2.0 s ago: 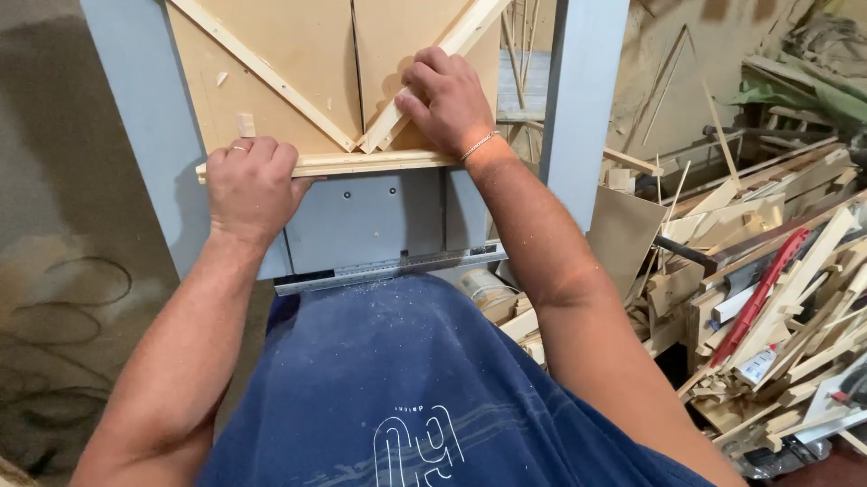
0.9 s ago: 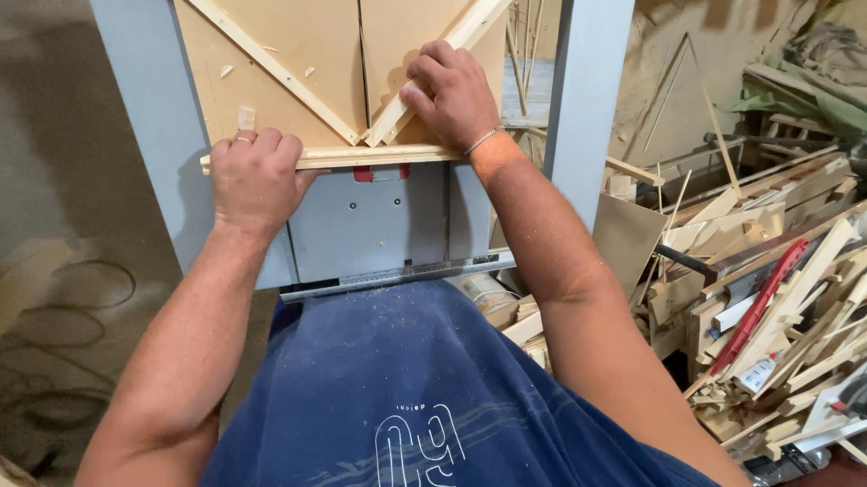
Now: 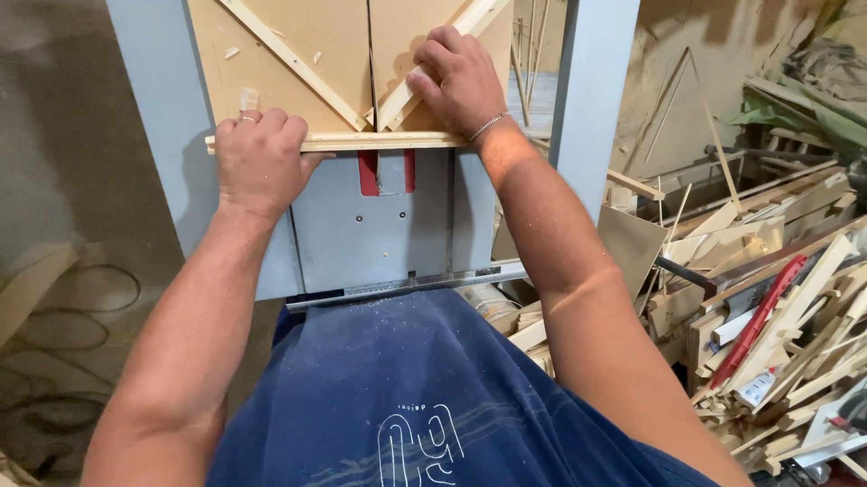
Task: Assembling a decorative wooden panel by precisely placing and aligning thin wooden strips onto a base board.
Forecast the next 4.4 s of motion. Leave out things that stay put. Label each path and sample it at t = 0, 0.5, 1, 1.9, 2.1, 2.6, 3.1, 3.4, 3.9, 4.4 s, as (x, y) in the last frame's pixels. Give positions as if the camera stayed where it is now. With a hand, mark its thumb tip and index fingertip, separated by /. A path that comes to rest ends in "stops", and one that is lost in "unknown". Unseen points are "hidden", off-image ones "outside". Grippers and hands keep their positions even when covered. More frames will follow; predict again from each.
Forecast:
wooden miter sled: (360, 68) (361, 72) (369, 139) (368, 169) (368, 169) (368, 169) (368, 169) (368, 169) (366, 167) (364, 149)
long pine strip: (442, 58) (438, 64) (474, 124) (469, 146) (463, 150) (465, 152) (459, 155) (455, 161) (452, 156) (432, 142)
small wooden offcut block: hidden hidden (383, 219) (385, 230) (382, 235) (378, 240) (365, 227) (222, 172) (192, 131) (192, 131)
left hand: (316, 158)/(290, 145) (331, 157)/(289, 146) (345, 250)/(306, 247) (378, 235)/(380, 230) (371, 234)/(387, 234) (367, 243)/(379, 242) (363, 235)/(363, 231) (314, 247)/(288, 218) (348, 259)/(328, 250) (349, 221)/(325, 216)
right hand: (415, 76)/(420, 66) (415, 77)/(421, 67) (411, 183)/(419, 167) (409, 202)/(417, 178) (413, 198)/(424, 170) (421, 194)/(431, 166) (418, 199)/(428, 167) (406, 213)/(416, 179) (400, 214)/(418, 174) (400, 178)/(420, 141)

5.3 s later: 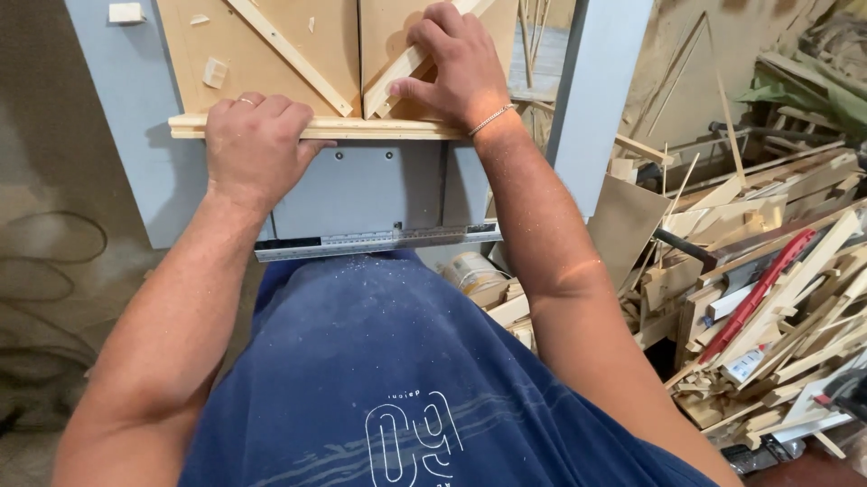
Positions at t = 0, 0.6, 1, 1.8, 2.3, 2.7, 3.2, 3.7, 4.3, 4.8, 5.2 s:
wooden miter sled: (347, 60) (346, 61) (347, 59) (346, 58) (348, 50) (346, 38) (343, 39) (344, 48) (345, 49) (345, 45) (344, 35)
long pine strip: (420, 54) (418, 56) (420, 53) (422, 52) (426, 44) (426, 32) (426, 34) (433, 42) (432, 43) (434, 39) (433, 32)

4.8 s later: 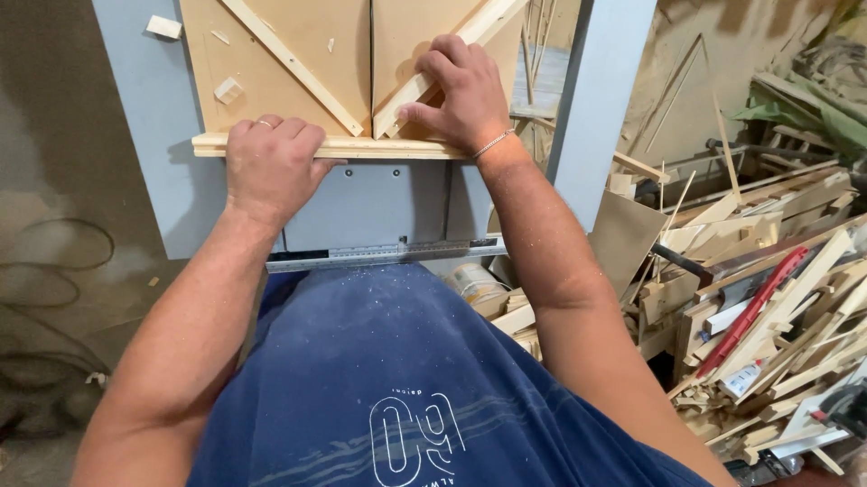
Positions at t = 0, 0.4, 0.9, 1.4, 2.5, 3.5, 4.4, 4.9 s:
wooden miter sled: (359, 70) (358, 61) (358, 43) (357, 29) (363, 67) (371, 72) stops
long pine strip: (442, 65) (441, 58) (440, 38) (436, 24) (462, 65) (541, 117) (687, 73) (521, 40)
left hand: (333, 162)/(310, 151) (338, 154)/(308, 142) (332, 134)/(307, 124) (320, 120)/(304, 109) (338, 176)/(311, 164) (457, 252)/(435, 197) (385, 323)/(350, 302) (356, 328)/(332, 324)
right hand: (394, 115)/(421, 74) (396, 105)/(420, 62) (400, 86)/(423, 43) (397, 69)/(425, 27) (399, 126)/(418, 85) (461, 187)/(450, 182) (521, 152)/(530, 95) (423, 145)/(438, 93)

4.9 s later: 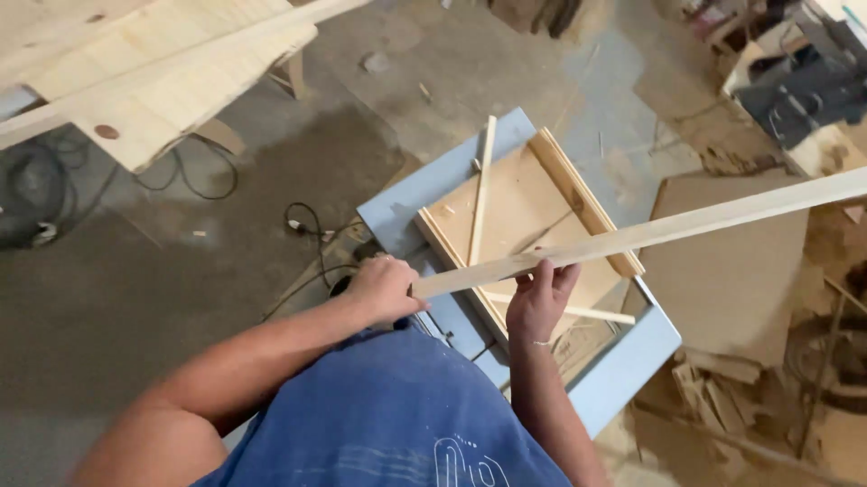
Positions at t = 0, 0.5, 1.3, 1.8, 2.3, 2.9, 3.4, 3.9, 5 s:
long pine strip: (637, 235) (259, 10) (177, 38) (106, 37) (106, 37) hidden hidden hidden hidden
long pine strip: (176, 65) (176, 65) (176, 65) (132, 73) (373, 2) (482, 166) (492, 162) stops
left hand: (424, 303)/(407, 293) (229, 120)/(198, 121) (47, 108)/(3, 121) (94, 107)/(67, 108) (273, 63)/(249, 51) (513, 135)/(515, 130) (494, 170)/(487, 166) (490, 163)/(479, 157) (477, 232)/(489, 221)
right hand: (545, 263)/(570, 251) (378, 248)/(380, 217) (340, 213)/(347, 208) (345, 211)/(347, 202) (392, 235)/(394, 222) (460, 314)/(467, 285) (489, 299)/(497, 304) (479, 272)/(482, 282) (485, 279)/(481, 286)

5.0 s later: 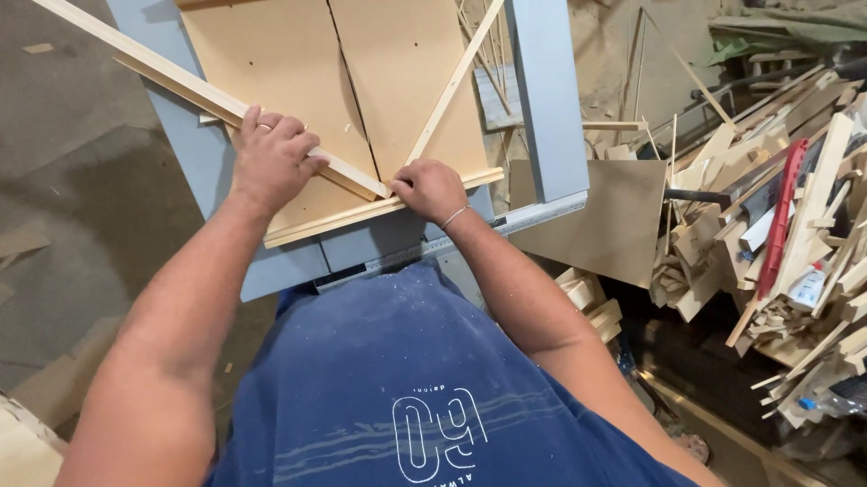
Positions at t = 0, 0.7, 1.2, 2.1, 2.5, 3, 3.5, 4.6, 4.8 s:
wooden miter sled: (347, 103) (348, 91) (348, 62) (329, 20) (332, 30) (341, 93) (348, 105) stops
long pine strip: (217, 100) (207, 96) (209, 77) (227, 37) (242, 36) (224, 98) (232, 110) stops
small wooden offcut piece: hidden hidden hidden hidden hidden hidden (388, 193) (450, 106) hidden
left hand: (326, 162)/(315, 141) (355, 239)/(342, 162) (335, 207)/(337, 135) (317, 156)/(315, 78) (318, 148)/(315, 68) (343, 233)/(339, 163) (319, 164)/(317, 157) (319, 155)/(312, 149) (317, 156)/(313, 147)
right hand: (390, 186)/(396, 188) (455, 196)/(454, 181) (451, 168)/(449, 158) (436, 120)/(436, 109) (436, 114)/(433, 107) (427, 196)/(449, 184) (386, 199)/(398, 190) (448, 124)/(459, 113) (447, 153)/(456, 146)

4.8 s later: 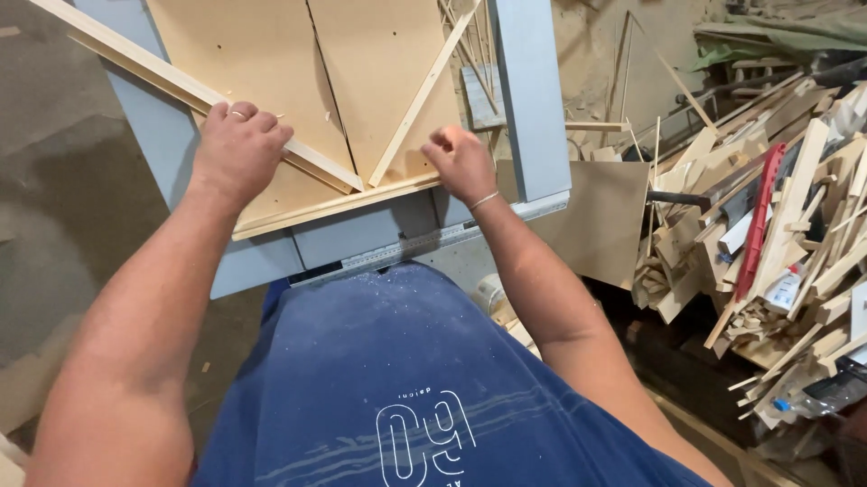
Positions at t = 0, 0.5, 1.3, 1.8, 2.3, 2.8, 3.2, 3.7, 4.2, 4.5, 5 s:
wooden miter sled: (318, 95) (320, 95) (314, 68) (308, 39) (302, 20) (305, 49) (320, 90) stops
long pine strip: (203, 95) (201, 90) (200, 61) (200, 32) (204, 10) (195, 44) (228, 85) (238, 88) (252, 91) (262, 94) (266, 96)
left hand: (285, 147)/(280, 137) (287, 146)/(285, 132) (293, 200)/(299, 121) (285, 171)/(287, 87) (279, 141)/(277, 52) (311, 166)/(292, 106) (297, 124)/(290, 129) (300, 126)/(292, 125) (294, 133)/(294, 118) (290, 125)/(288, 110) (288, 120)/(288, 107)
right hand: (421, 148)/(431, 140) (402, 198)/(403, 179) (400, 167)/(397, 153) (390, 139)/(388, 124) (390, 109)/(380, 102) (390, 155)/(395, 144) (397, 172)/(401, 162) (395, 171)/(395, 158) (406, 157)/(393, 150) (404, 151)/(391, 143) (401, 151)/(390, 140)

